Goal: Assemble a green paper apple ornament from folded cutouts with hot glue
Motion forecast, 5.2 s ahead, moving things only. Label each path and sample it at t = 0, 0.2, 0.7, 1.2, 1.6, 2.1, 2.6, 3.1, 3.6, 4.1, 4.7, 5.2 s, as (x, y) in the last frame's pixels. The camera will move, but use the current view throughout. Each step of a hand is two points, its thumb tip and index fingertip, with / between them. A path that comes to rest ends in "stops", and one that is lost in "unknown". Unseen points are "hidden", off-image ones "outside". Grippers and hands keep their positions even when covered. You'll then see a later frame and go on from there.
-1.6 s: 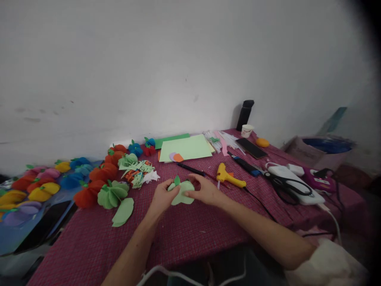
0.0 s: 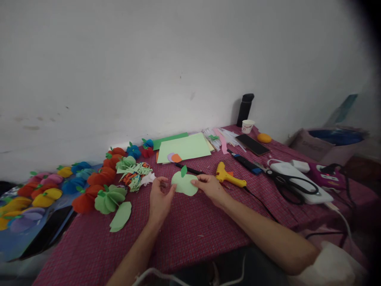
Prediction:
light green paper apple with leaf: (185, 184) (185, 183) (182, 184) (181, 190) (185, 200) (187, 209) stops
left hand: (174, 185)/(170, 182) (176, 187)/(177, 186) (185, 192)/(183, 177) (180, 187)/(182, 185) (180, 194)/(180, 191) (178, 206)/(180, 199) (178, 212)/(181, 209) (178, 212)/(181, 208) (178, 212)/(181, 208) (176, 212)/(180, 210) (177, 206)/(176, 217) (178, 203)/(180, 211)
right hand: (192, 180)/(192, 184) (191, 181)/(190, 184) (187, 194)/(182, 183) (190, 187)/(188, 178) (188, 191)/(188, 191) (192, 200)/(189, 198) (192, 197)/(189, 196) (193, 204)/(188, 198) (192, 203)/(186, 192) (193, 205)/(188, 190) (191, 223)/(181, 221) (187, 214)/(190, 215)

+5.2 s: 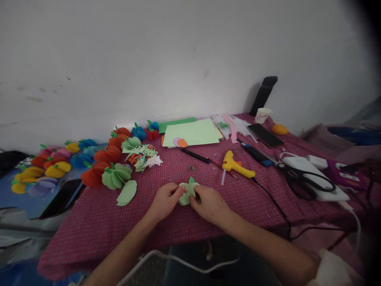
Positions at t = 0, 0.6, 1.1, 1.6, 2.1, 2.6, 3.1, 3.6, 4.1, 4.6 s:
left hand: (183, 187)/(184, 194) (178, 187)/(184, 184) (178, 187)/(185, 183) (182, 189)/(183, 179) (181, 190)/(185, 177) (186, 198)/(187, 183) (182, 194)/(183, 183) (185, 190)/(184, 196) stops
right hand: (192, 197)/(195, 199) (198, 192)/(199, 201) (198, 193)/(199, 200) (197, 192)/(199, 200) (198, 192)/(198, 199) (194, 197)/(195, 194) (199, 193)/(199, 199) (193, 211)/(187, 201) (200, 205)/(194, 204) (201, 205)/(193, 203)

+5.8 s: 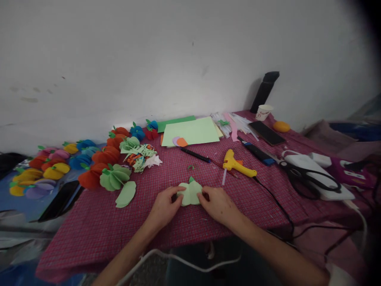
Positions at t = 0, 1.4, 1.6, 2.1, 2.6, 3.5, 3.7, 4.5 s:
left hand: (182, 196)/(186, 189) (184, 188)/(186, 195) (185, 196)/(189, 193) (186, 202)/(191, 194) (188, 203)/(192, 197) (184, 200)/(190, 195) (183, 199)/(189, 195) (181, 196)/(185, 194)
right hand: (199, 194)/(202, 199) (198, 206)/(194, 203) (200, 206)/(195, 204) (240, 167)/(239, 160) (235, 170)/(236, 163) (234, 167)/(234, 161) (233, 165)/(234, 161) (233, 165)/(230, 162)

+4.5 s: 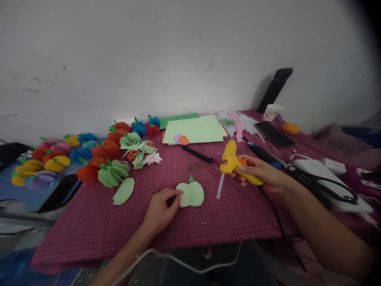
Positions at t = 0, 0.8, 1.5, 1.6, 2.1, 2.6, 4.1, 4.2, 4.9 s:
yellow hot glue gun: (232, 160) (226, 159) (221, 166) (220, 166) (223, 162) (227, 162) (202, 177) stops
left hand: (180, 197)/(184, 194) (177, 197)/(182, 194) (177, 197)/(182, 195) (177, 197)/(182, 195) (178, 197)/(182, 196) (174, 199)/(182, 194) (185, 228)/(187, 205) stops
right hand: (237, 167)/(235, 163) (237, 152)/(223, 164) (231, 160)/(219, 173) (232, 160)/(219, 173) (223, 180)/(227, 161) (230, 177)/(228, 167) (202, 189)/(208, 195) (202, 190)/(209, 196) (202, 190)/(211, 197)

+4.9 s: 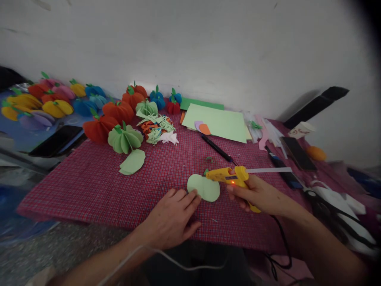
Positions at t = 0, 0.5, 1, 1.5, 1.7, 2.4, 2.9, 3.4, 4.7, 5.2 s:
yellow hot glue gun: (232, 176) (230, 176) (227, 174) (222, 175) (219, 175) (217, 182) (221, 189) (228, 193) (233, 194) (226, 193)
left hand: (201, 223)/(204, 198) (198, 217)/(198, 195) (196, 213)/(196, 194) (194, 211)/(194, 195) (193, 210)/(193, 194) (193, 209)/(192, 193) (190, 209)/(192, 194) (190, 209)/(192, 194) (187, 208)/(192, 194) (186, 209)/(192, 194)
right hand: (228, 188)/(232, 198) (225, 187)/(231, 197) (221, 186)/(230, 196) (218, 186)/(224, 196) (216, 186)/(222, 196) (215, 193)/(222, 202) (219, 201)/(223, 207) (227, 206)/(233, 214) (231, 208)/(235, 214) (224, 205)/(227, 211)

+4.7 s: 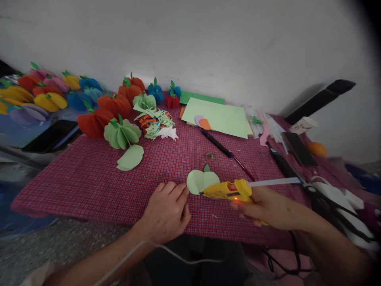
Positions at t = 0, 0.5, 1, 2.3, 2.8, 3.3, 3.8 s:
yellow hot glue gun: (233, 191) (227, 189) (219, 182) (233, 189) (235, 189) (225, 186) (218, 181)
right hand: (231, 204)/(235, 211) (225, 201)/(227, 207) (217, 193)/(223, 200) (231, 203)/(237, 209) (233, 202)/(238, 208) (223, 200)/(226, 205) (216, 192)/(221, 199)

